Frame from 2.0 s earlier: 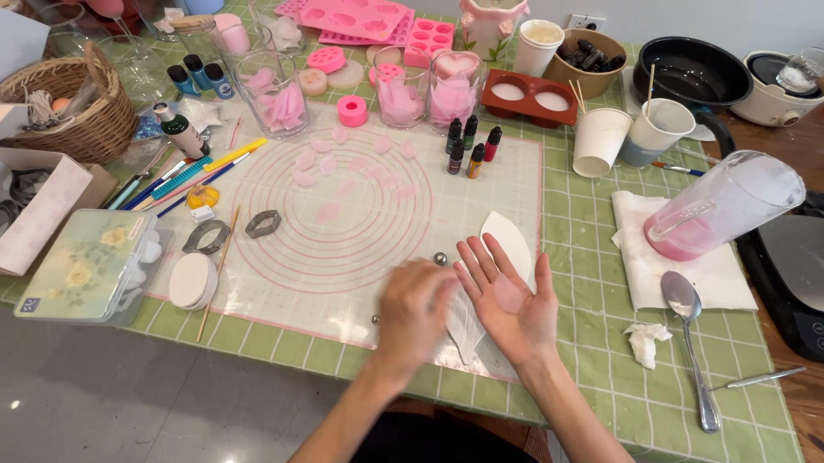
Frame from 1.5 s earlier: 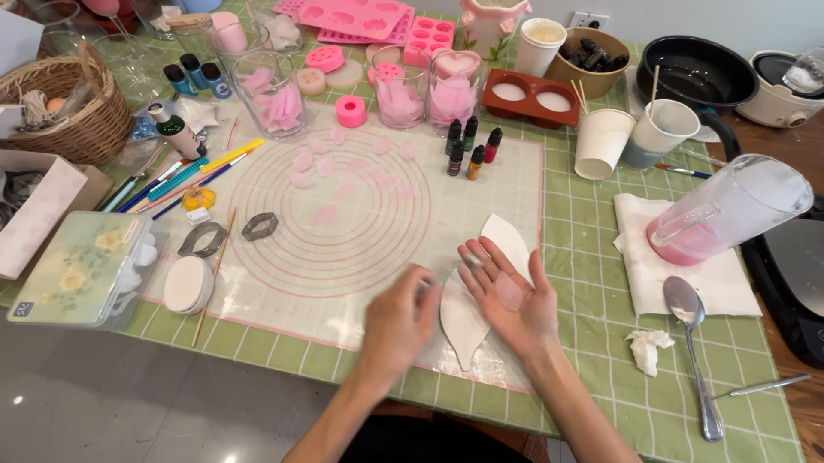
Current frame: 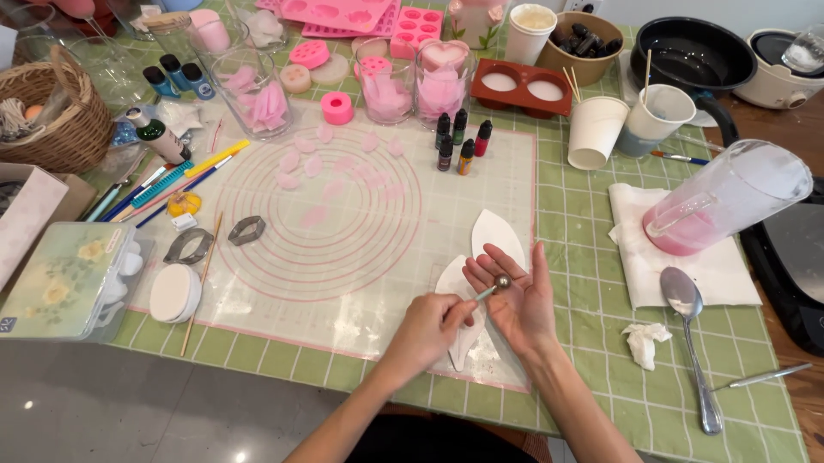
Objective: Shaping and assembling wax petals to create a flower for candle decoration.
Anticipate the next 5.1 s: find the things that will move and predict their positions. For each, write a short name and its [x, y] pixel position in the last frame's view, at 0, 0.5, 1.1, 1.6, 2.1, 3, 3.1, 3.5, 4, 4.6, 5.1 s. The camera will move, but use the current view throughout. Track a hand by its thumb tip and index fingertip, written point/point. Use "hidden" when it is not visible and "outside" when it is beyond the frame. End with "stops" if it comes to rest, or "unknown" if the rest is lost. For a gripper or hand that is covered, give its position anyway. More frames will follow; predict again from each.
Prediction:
teal double-ended ball tool: [472, 302] [497, 325] [484, 312] [489, 315] [483, 312] [395, 303] stops
thin pink wax petal: [507, 295] [522, 296] [522, 292] [521, 292] [517, 297] [470, 285] [472, 289] [462, 263] [468, 266] [460, 261] [466, 252]
left hand: [470, 305]/[459, 320] [475, 344]/[491, 318] [484, 322]/[479, 329] [490, 322]/[488, 324] [482, 310]/[488, 329] [470, 281]/[461, 280] [469, 273]/[459, 273] [454, 255]/[457, 250] [463, 267]/[467, 262] [455, 254]/[462, 247] [471, 260]/[472, 251]
right hand: [543, 246]/[485, 248] [569, 246]/[498, 235] [567, 251]/[496, 236] [576, 251]/[485, 240] [564, 255]/[490, 246] [508, 243]/[445, 232] [495, 246]/[447, 238] [477, 266]/[456, 266] [476, 267]/[457, 277] [468, 268]/[453, 269] [477, 259]/[469, 249]

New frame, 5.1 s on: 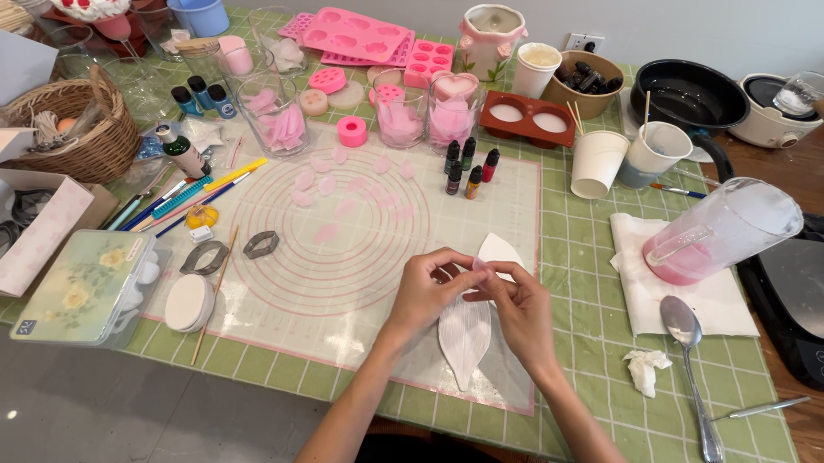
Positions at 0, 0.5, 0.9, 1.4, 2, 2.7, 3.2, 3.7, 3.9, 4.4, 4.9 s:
white leaf-shaped veiner mold, top half: [501, 255] [501, 255] [501, 255] [501, 255] [501, 255] [501, 255] [508, 263] [493, 293] stops
thin pink wax petal: [479, 268] [477, 269] [433, 259] hidden hidden hidden [319, 214] stops
thin pink wax petal: [326, 233] [326, 233] [326, 233] [326, 233] [334, 233] [344, 233] [467, 345] [468, 352] [469, 351] [473, 352] [464, 341]
left hand: [482, 276]/[484, 268] [471, 271]/[466, 271] [428, 259]/[426, 262] [303, 210]/[296, 209] [327, 229]/[335, 224] [342, 223]/[340, 222] [470, 333]/[467, 323] [470, 344]/[470, 328] [471, 344]/[469, 328] [460, 365]/[465, 365] [466, 339]/[468, 335]
right hand: [488, 276]/[480, 266] [488, 277]/[479, 275] [485, 279]/[477, 270] [515, 300]/[504, 294] [521, 311]/[510, 308] [537, 305]/[541, 282] [533, 296]/[530, 283] [526, 314]/[524, 297] [526, 317]/[522, 304] [531, 315]/[526, 305] [525, 321]/[522, 309]

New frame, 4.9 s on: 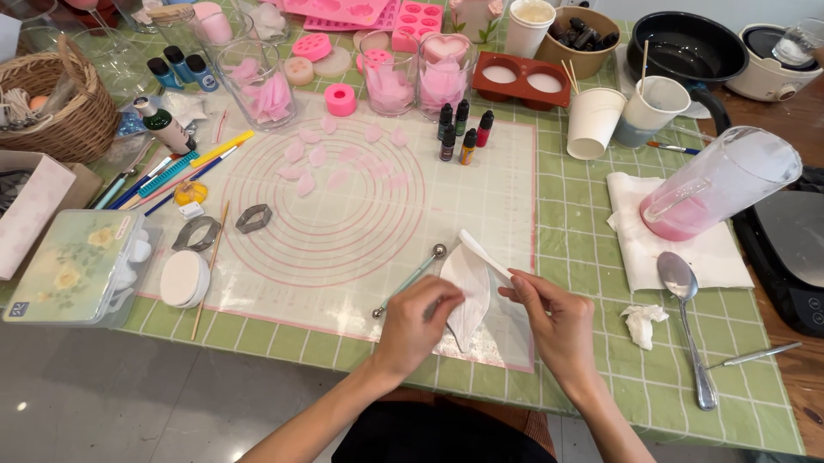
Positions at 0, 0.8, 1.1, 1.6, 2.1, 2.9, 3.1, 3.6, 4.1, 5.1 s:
white leaf-shaped veiner mold, top half: [485, 255] [479, 267] [476, 269] [473, 272] [473, 273] [467, 287] [467, 287] [467, 283] [466, 289] [481, 284]
white leaf-shaped veiner mold, bottom half: [469, 292] [469, 292] [469, 292] [469, 292] [469, 292] [444, 326] [447, 325] [458, 330] [449, 328] hidden
thin pink wax petal: [457, 306] [470, 314] [470, 316] [470, 319] [470, 317] hidden hidden hidden hidden hidden
left hand: [459, 304]/[461, 300] [457, 340]/[466, 324] [464, 339]/[466, 331] [469, 343]/[477, 320] [466, 344]/[472, 333] [454, 290]/[447, 274] [456, 297]/[447, 272] [450, 287]/[444, 272] [451, 291]/[445, 281] [454, 344]/[459, 333]
right hand: [518, 284]/[514, 273] [499, 309]/[501, 294] [495, 315]/[497, 300] [492, 319]/[495, 302] [493, 318]/[495, 303] [462, 353]/[468, 332] [461, 356]/[469, 333] [480, 328]/[478, 314] [483, 344]/[483, 313] [498, 337]/[485, 315]

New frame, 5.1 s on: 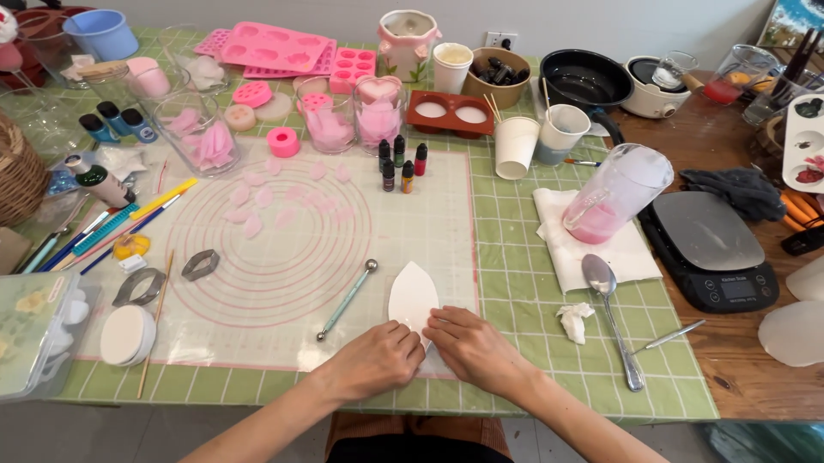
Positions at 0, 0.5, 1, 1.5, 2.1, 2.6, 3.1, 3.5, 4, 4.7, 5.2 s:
left hand: [403, 362]/[407, 351] [418, 373]/[413, 346] [402, 335]/[414, 327] [409, 338]/[414, 327] [407, 335]/[405, 323] [401, 332]/[404, 323] [396, 324]/[401, 321] [402, 328]/[405, 316] [404, 320]/[400, 315] [408, 327]/[407, 315] [418, 323]/[410, 314]
right hand: [444, 348]/[429, 329] [438, 350]/[432, 332] [434, 338]/[426, 321] [434, 334]/[425, 322] [433, 332]/[426, 318] [433, 330]/[425, 315] [432, 345]/[423, 316] [438, 328]/[425, 312] [430, 338]/[423, 306] [440, 319]/[423, 305] [434, 323]/[424, 304]

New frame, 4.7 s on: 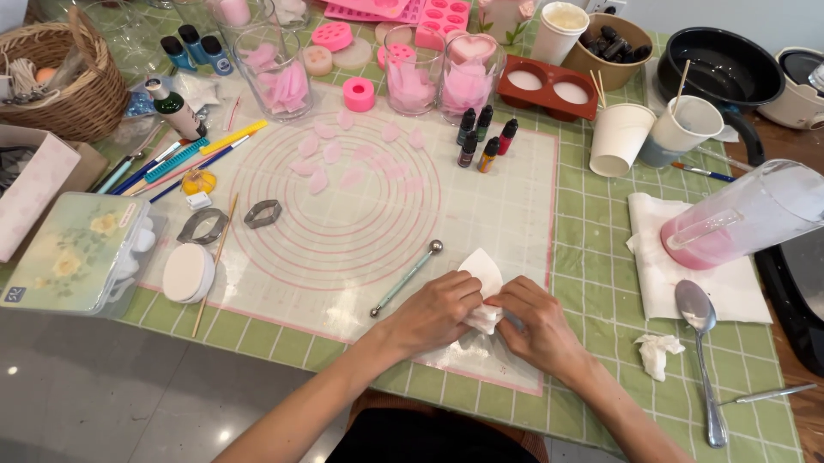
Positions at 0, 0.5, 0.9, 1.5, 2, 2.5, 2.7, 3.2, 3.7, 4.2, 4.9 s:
white leaf-shaped veiner mold, top half: [483, 279] [479, 276] [481, 281] [480, 290] [479, 300] [486, 301] [485, 303] [486, 324] [530, 239] [551, 264] [551, 264]
white leaf-shaped veiner mold, bottom half: hidden hidden hidden hidden hidden hidden hidden hidden [490, 315] [492, 304] [516, 340]
thin pink wax petal: hidden hidden hidden hidden hidden hidden hidden hidden [482, 323] [484, 327] [513, 305]
left hand: [470, 321]/[472, 308] [483, 320]/[476, 308] [475, 324]/[474, 306] [471, 323]/[470, 310] [463, 308]/[463, 310] [483, 322]/[481, 309] [478, 321]/[476, 311] [457, 337]/[463, 314] [499, 236]/[498, 227] [484, 347]/[478, 338] [475, 304]/[468, 292]
right hand: [506, 319]/[491, 301] [499, 322]/[493, 300] [498, 323]/[488, 300] [501, 321]/[487, 302] [498, 325]/[488, 295] [497, 309]/[491, 294] [495, 314]/[491, 296] [485, 371]/[473, 355] [488, 355]/[478, 355] [486, 360]/[477, 357] [558, 268]/[493, 245]

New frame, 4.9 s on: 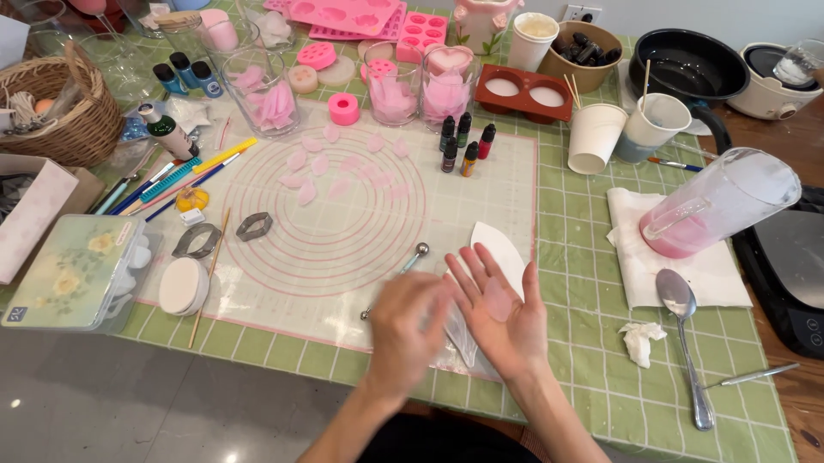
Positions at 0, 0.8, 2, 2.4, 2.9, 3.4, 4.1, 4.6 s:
teal double-ended ball tool: [402, 273] [466, 305] [457, 304] [460, 296] [483, 326] [482, 333] [487, 324] [481, 322]
left hand: [457, 299]/[449, 288] [464, 310]/[452, 308] [455, 314]/[449, 312] [457, 299]/[446, 313] [467, 341]/[477, 327] [469, 350]/[478, 337] [480, 335]/[489, 317] [482, 328]/[476, 333]
right hand: [536, 261]/[474, 244] [540, 249]/[473, 248] [539, 253]/[487, 244] [534, 253]/[481, 248] [556, 256]/[488, 245] [559, 258]/[486, 245] [569, 262]/[487, 245] [553, 259]/[489, 245]

